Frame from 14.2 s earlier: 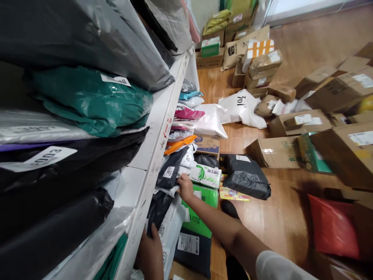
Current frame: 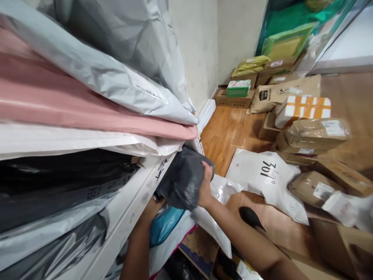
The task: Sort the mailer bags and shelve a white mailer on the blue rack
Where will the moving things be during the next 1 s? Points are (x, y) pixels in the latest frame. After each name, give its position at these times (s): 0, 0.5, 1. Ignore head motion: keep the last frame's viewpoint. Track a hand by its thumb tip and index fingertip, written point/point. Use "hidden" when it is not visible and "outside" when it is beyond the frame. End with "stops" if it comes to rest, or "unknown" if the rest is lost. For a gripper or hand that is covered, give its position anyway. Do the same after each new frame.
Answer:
left hand: (164, 194)/(158, 189) (176, 195)/(172, 189) unknown

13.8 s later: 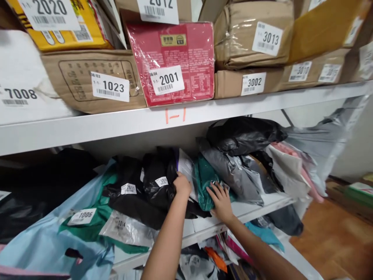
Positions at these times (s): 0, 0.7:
left hand: (188, 183)/(178, 174) (194, 178)/(192, 168)
right hand: (213, 204)/(206, 191) (192, 212)/(192, 200)

